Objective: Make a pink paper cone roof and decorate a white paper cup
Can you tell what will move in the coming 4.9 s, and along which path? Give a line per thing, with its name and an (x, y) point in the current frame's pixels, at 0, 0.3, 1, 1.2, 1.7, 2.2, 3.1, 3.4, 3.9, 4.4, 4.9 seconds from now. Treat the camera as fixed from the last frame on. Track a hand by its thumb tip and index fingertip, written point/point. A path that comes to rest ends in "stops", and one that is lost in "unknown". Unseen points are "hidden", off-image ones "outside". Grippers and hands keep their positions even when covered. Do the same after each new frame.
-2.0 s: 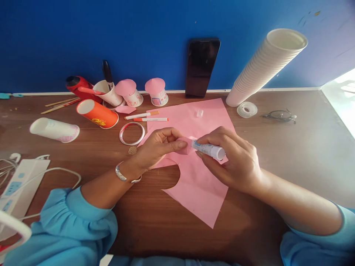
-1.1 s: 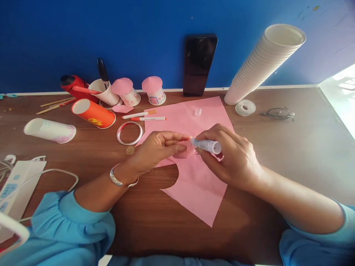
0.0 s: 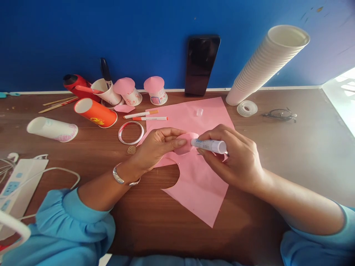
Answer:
pink paper cone: (186, 143) (185, 143) (187, 149) (190, 146) (189, 144) (186, 143) (186, 149) (189, 151) (187, 151) (189, 150) (182, 143)
white glue stick: (210, 146) (208, 149) (207, 148) (216, 137) (213, 119) (210, 130) (206, 137) (205, 138) (205, 139) (205, 137) (211, 127)
left hand: (188, 140)/(191, 136) (189, 141)/(191, 136) (195, 148)/(195, 136) (193, 147)/(193, 136) (189, 143)/(186, 136) (189, 143)/(186, 140) (186, 138)/(182, 150) (193, 147)/(185, 156) (195, 155)/(181, 158) (192, 145)/(183, 154) (182, 132)/(177, 138)
right hand: (203, 146)/(201, 142) (205, 149)/(198, 144) (205, 148)/(197, 142) (208, 137)/(207, 132) (208, 125)/(207, 117) (195, 138)/(193, 138) (192, 147)/(198, 150) (191, 150)/(197, 151) (191, 151)/(197, 152) (192, 149)/(198, 150) (197, 132)/(197, 133)

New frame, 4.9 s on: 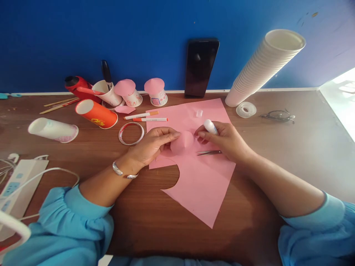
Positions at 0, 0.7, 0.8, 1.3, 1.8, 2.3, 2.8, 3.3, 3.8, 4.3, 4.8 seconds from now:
pink paper cone: (183, 143) (168, 134) (168, 134) (168, 134) (168, 134) (167, 133) (170, 133) (172, 138) (173, 147) (175, 152) (182, 157)
white glue stick: (211, 128) (204, 113) (201, 116) (198, 133) (199, 138) (192, 148) (210, 131) (197, 136) (193, 139) (191, 145) (197, 143)
clear glue cap: (199, 114) (199, 114) (195, 118) (191, 130) (188, 140) (185, 148) (195, 140) stops
left hand: (182, 133)/(178, 139) (161, 119)/(166, 111) (160, 118)/(164, 110) (188, 148)/(189, 130) (193, 153)/(190, 143) (166, 138)/(164, 122) (170, 131)/(165, 120) (175, 141)/(170, 136) (171, 139)/(167, 135) (176, 159)/(173, 144) (181, 159)/(178, 158)
right hand: (197, 132)/(198, 134) (206, 114)/(196, 111) (203, 117)/(192, 113) (186, 139)/(190, 133) (187, 146)/(193, 143) (192, 152)/(191, 148) (196, 134)/(202, 135) (187, 140)/(185, 131) (186, 146)/(183, 140) (185, 153)/(184, 148) (185, 151)/(181, 142)

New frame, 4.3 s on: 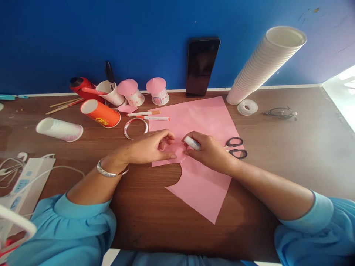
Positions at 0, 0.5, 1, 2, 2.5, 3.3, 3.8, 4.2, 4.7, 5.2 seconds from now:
pink paper cone: (177, 150) (183, 154) (180, 148) (175, 116) (184, 125) (175, 122) (173, 122) (176, 125) (179, 129) (175, 122)
white glue stick: (192, 143) (197, 141) (207, 124) (193, 150) (197, 143) (191, 139) (195, 143) (199, 137) (195, 144) (198, 136)
clear glue cap: (196, 138) (196, 138) (196, 138) hidden hidden (181, 139) (178, 140) (184, 138) (183, 145) (185, 136)
left hand: (177, 156)/(175, 143) (182, 156)/(180, 156) (186, 148)/(176, 150) (173, 122)/(173, 124) (189, 140)/(189, 132) (183, 131)/(180, 130) (180, 130)/(176, 131) (184, 135)/(179, 133) (188, 140)/(183, 136) (182, 136)/(177, 127)
right hand: (187, 151)/(185, 146) (186, 149)/(183, 139) (198, 130)/(197, 121) (182, 153)/(179, 146) (187, 145)/(182, 140) (190, 144)/(185, 134) (187, 147)/(192, 141) (192, 140)/(199, 137) (186, 148)/(193, 144) (191, 137)/(198, 136)

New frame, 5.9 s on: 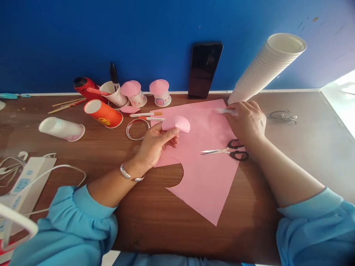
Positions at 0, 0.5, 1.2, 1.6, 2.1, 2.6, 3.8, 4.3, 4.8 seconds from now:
pink paper cone: (177, 124) (182, 135) (186, 140) (191, 141) (191, 139) (180, 130) (187, 139) (186, 139) (191, 147)
left hand: (180, 129)/(177, 131) (189, 139)/(186, 140) (192, 144)/(189, 146) (188, 141)/(193, 140) (191, 141)/(190, 145) (182, 135)/(180, 135) (188, 141)/(188, 147) (188, 140)/(186, 145) (193, 145)/(192, 151)
right hand: (226, 111)/(227, 111) (205, 128)/(205, 121) (193, 145)/(190, 129) (198, 138)/(194, 126) (199, 136)/(195, 125) (198, 140)/(196, 128) (202, 149)/(191, 140) (202, 150)/(191, 145) (195, 145)/(192, 137)

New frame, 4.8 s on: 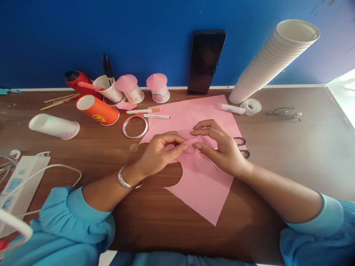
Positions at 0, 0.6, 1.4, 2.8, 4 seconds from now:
pink paper cone: (190, 146) (187, 149) (187, 141) (189, 142) (187, 138)
left hand: (192, 145)/(190, 150) (191, 142)/(184, 150) (183, 135)/(181, 129) (183, 132)/(188, 125) (184, 136)/(184, 125)
right hand: (194, 144)/(191, 136) (193, 143)/(194, 149) (194, 142)/(193, 128) (199, 136)/(195, 123) (198, 133)/(196, 124)

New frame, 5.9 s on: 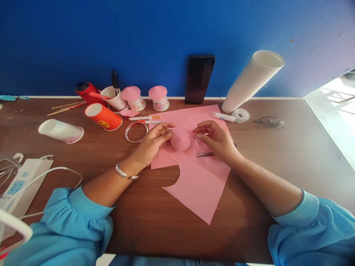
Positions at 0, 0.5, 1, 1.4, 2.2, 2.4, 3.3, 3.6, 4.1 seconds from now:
pink paper cone: (180, 138) (156, 132) (156, 127) (180, 112) (177, 114) stops
stack of white paper cups: (251, 81) (251, 81) (251, 81) (251, 81) hidden hidden (219, 114) (212, 113) (260, 74)
white paper cup: (267, 63) (267, 63) (267, 63) (267, 63) hidden hidden (206, 107) (199, 105) (191, 77)
left hand: (175, 134)/(175, 127) (157, 125)/(160, 119) (152, 121)/(153, 115) (175, 112)/(178, 103) (168, 117)/(171, 112) (171, 106)/(179, 101) (196, 126)/(195, 132) (192, 122)/(192, 127) (164, 98)/(166, 102)
right hand: (196, 134)/(198, 129) (215, 120)/(221, 101) (256, 98)/(303, 67) (246, 104)/(289, 72) unknown

